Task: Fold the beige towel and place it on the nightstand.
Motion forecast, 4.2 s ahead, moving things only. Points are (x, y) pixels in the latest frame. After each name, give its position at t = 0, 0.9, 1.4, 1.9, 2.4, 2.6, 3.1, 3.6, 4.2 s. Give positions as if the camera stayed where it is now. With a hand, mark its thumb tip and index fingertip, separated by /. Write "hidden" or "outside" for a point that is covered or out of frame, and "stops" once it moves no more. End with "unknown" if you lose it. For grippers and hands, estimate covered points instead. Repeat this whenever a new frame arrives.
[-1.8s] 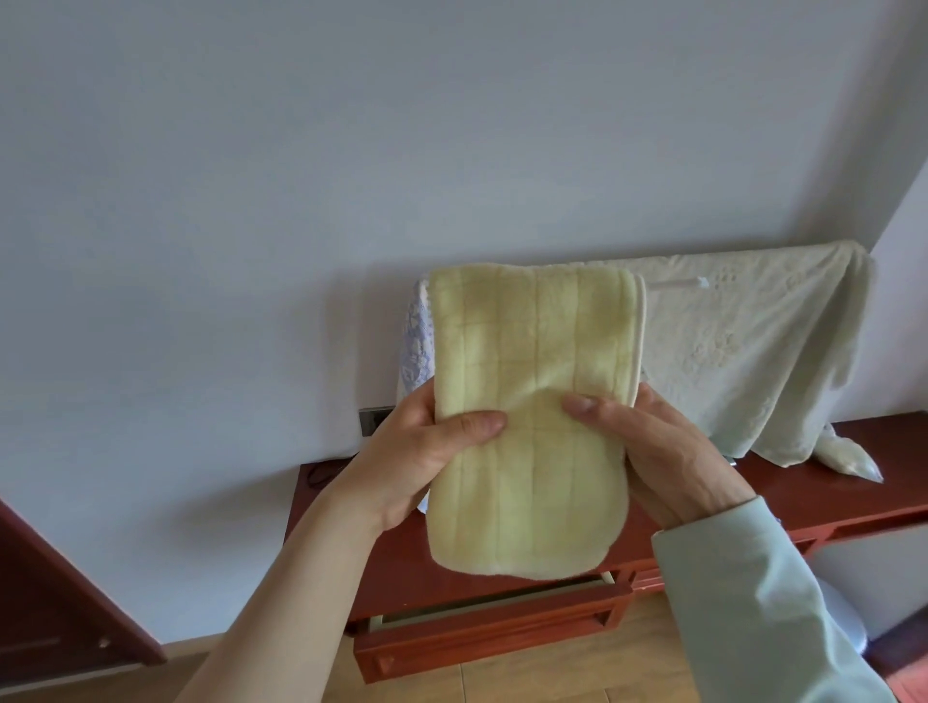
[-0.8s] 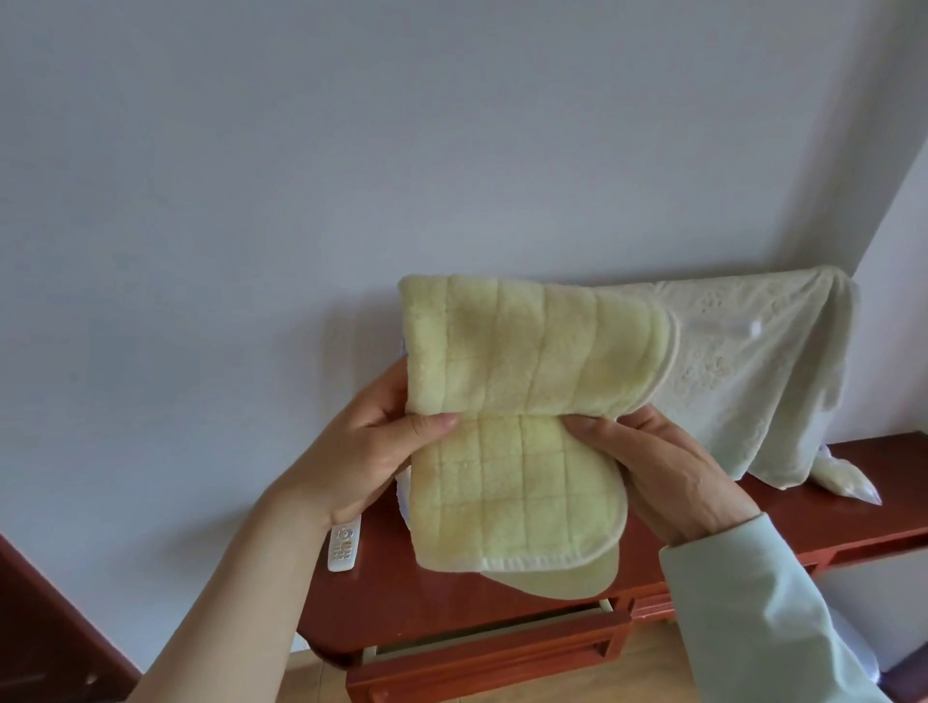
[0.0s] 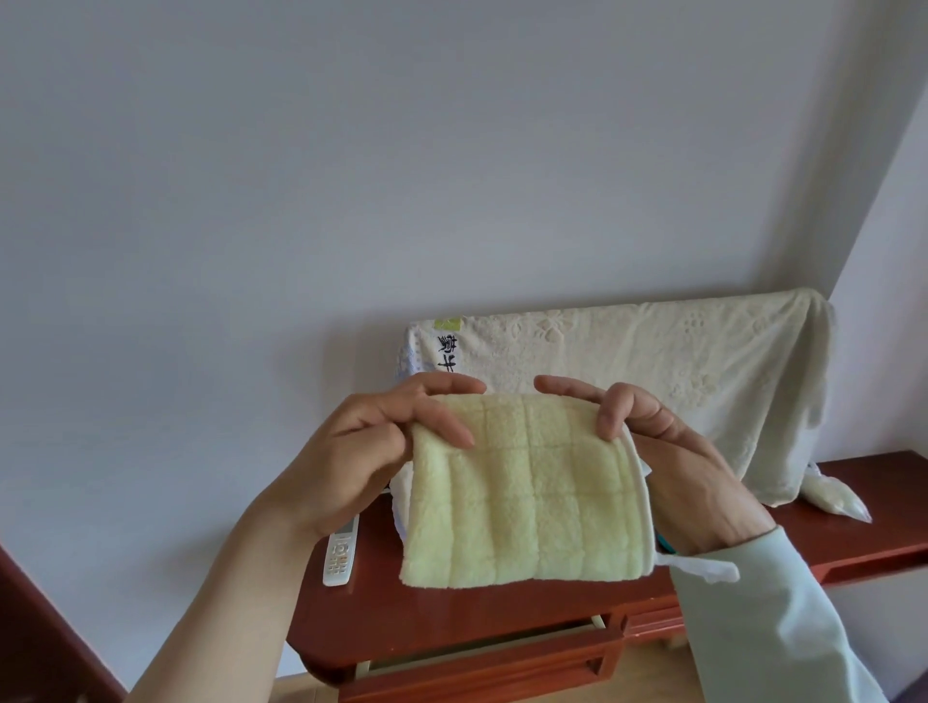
pale yellow-beige towel: (528, 490) (514, 472) (468, 462) (335, 441) outside outside hidden hidden hidden
left hand: (419, 446)/(467, 445) (461, 439)/(452, 380) (430, 469)/(448, 434) (289, 455)/(297, 432) outside outside unknown
right hand: (581, 445)/(609, 449) (598, 407)/(527, 411) (518, 460)/(510, 370) (385, 423)/(359, 357) (34, 593)/outside outside unknown

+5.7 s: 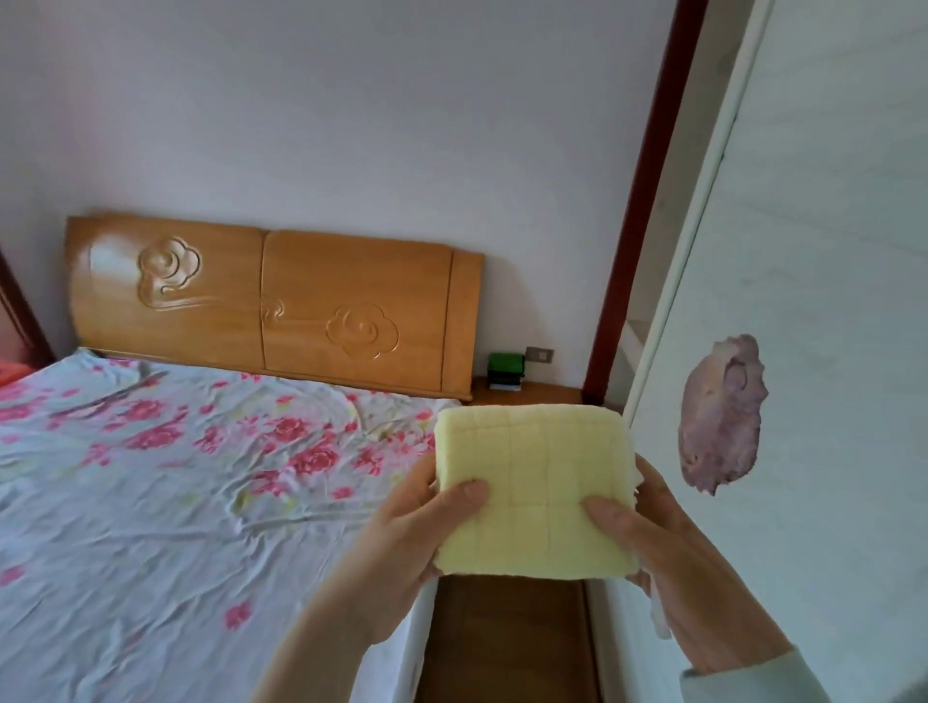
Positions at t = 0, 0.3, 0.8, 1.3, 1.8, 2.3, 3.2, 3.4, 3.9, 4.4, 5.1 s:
pale yellow-beige towel: (535, 491) (487, 282) (521, 231) (524, 217) (514, 246) (511, 294) (507, 331) (507, 332) (507, 338) stops
left hand: (484, 497)/(487, 448) (471, 354)/(474, 339) (502, 282)/(498, 281) (511, 257)/(508, 261) (504, 278)/(502, 282) (500, 317)/(494, 320) (497, 351)/(495, 345) (496, 353)/(493, 345) (498, 353)/(497, 358) stops
right hand: (576, 499)/(597, 443) (534, 360)/(551, 330) (538, 279)/(547, 271) (541, 254)/(547, 250) (530, 276)/(535, 276) (522, 318)/(527, 317) (521, 352)/(523, 350) (522, 352)/(521, 352) (520, 356)/(521, 358) stops

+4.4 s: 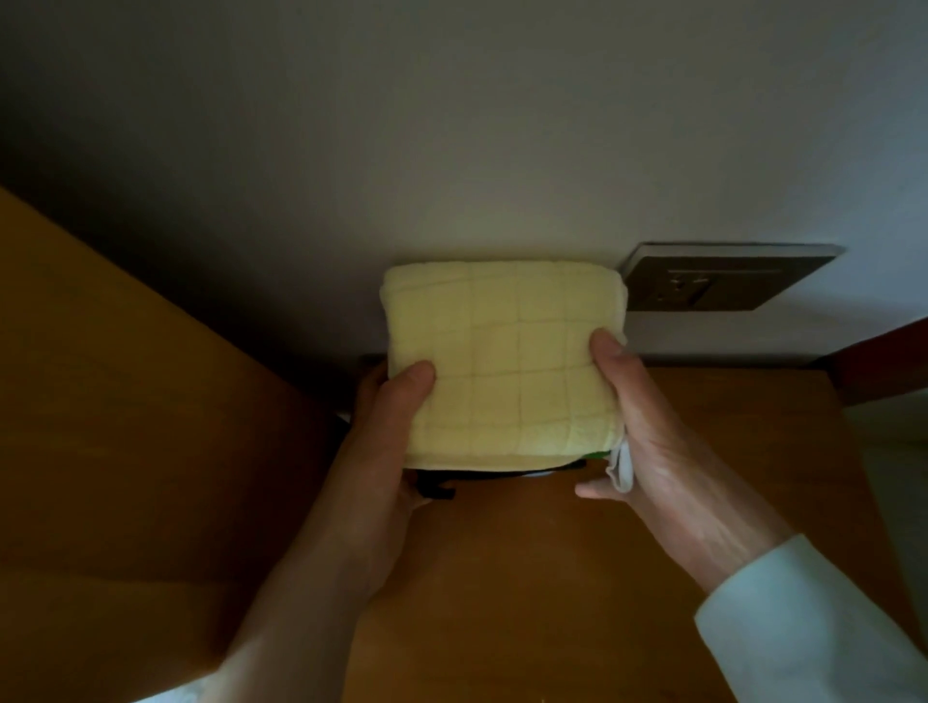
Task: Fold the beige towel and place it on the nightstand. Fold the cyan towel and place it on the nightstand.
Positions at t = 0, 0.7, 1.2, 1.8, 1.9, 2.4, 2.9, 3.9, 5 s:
pale yellow-beige towel: (506, 364) (547, 462) hidden hidden hidden hidden hidden hidden hidden
left hand: (429, 375)/(434, 350) (439, 417)/(454, 411) (384, 338)/(470, 360) unknown
right hand: (589, 335)/(562, 348) (635, 378)/(609, 367) outside/(861, 200) unknown

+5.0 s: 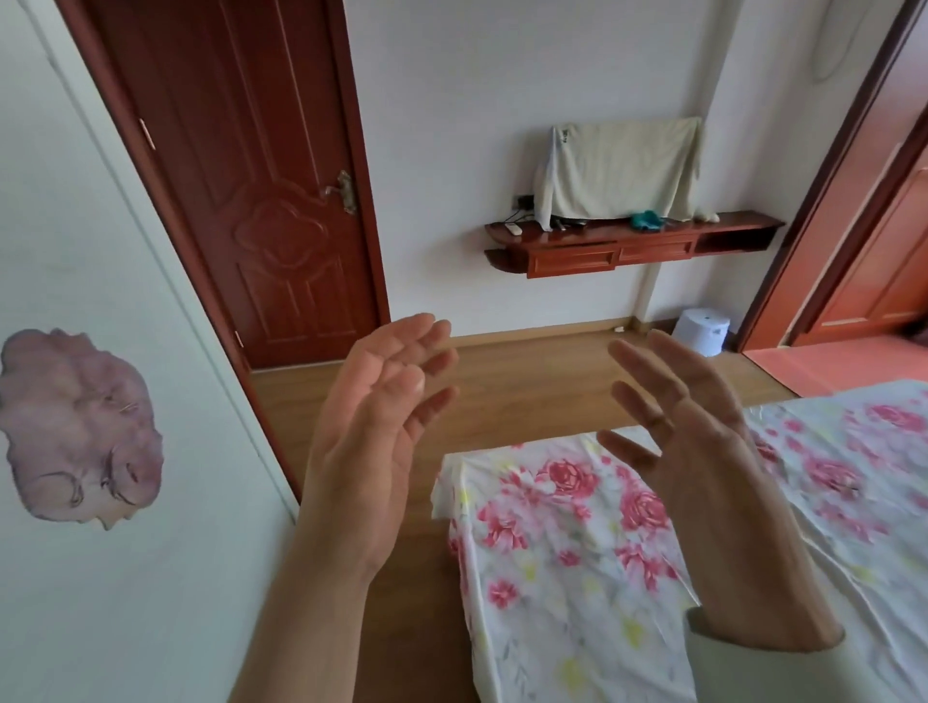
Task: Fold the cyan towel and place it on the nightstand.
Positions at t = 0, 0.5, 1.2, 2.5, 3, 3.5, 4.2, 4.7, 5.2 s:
left hand: (417, 375)/(435, 322) (301, 252)/(312, 226) (313, 168)/(317, 153) unknown
right hand: (680, 422)/(638, 329) (434, 256)/(431, 223) (380, 173)/(379, 156) unknown

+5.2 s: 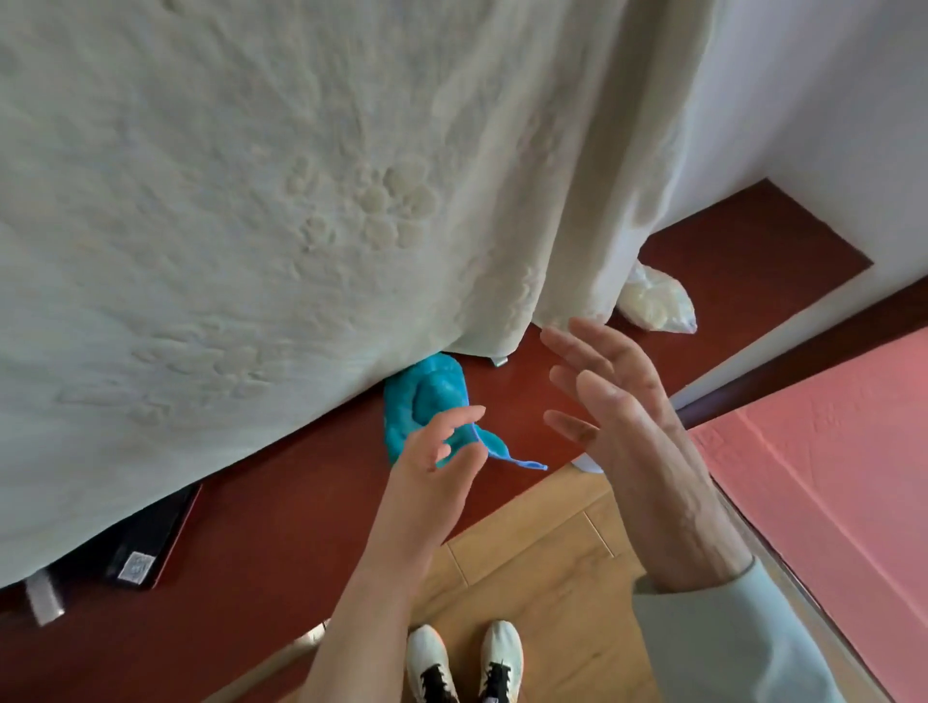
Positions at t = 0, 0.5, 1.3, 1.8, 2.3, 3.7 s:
cyan towel with blue trim: (429, 407) (441, 408) (339, 326) (302, 308) (293, 145) (407, 297)
right hand: (581, 391)/(563, 319) (544, 386)/(541, 336) (414, 308)/(369, 123) (553, 212)/outside unknown

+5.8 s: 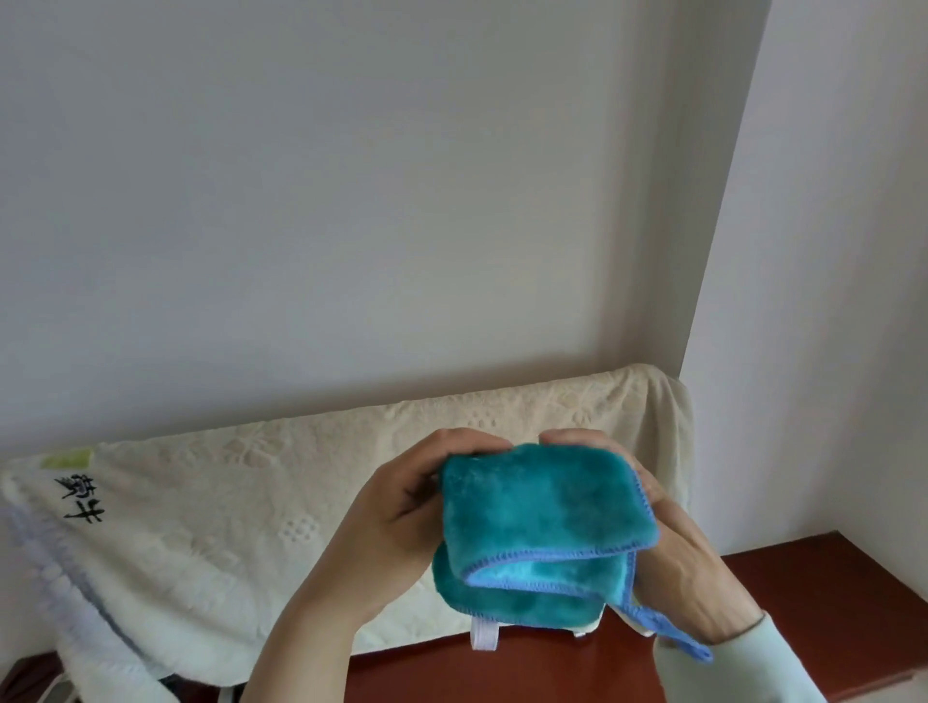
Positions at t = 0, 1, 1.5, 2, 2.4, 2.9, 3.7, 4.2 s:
cyan towel with blue trim: (542, 533) (535, 497) (548, 483) (423, 504) (30, 622) hidden hidden hidden
left hand: (464, 488)/(515, 460) (515, 491)/(509, 438) (535, 497)/(528, 442) (402, 506)/(406, 465) outside unknown
right hand: (568, 501)/(546, 470) (544, 488)/(552, 445) (559, 489)/(567, 437) (443, 510)/(418, 478) (74, 623)/(36, 585) unknown

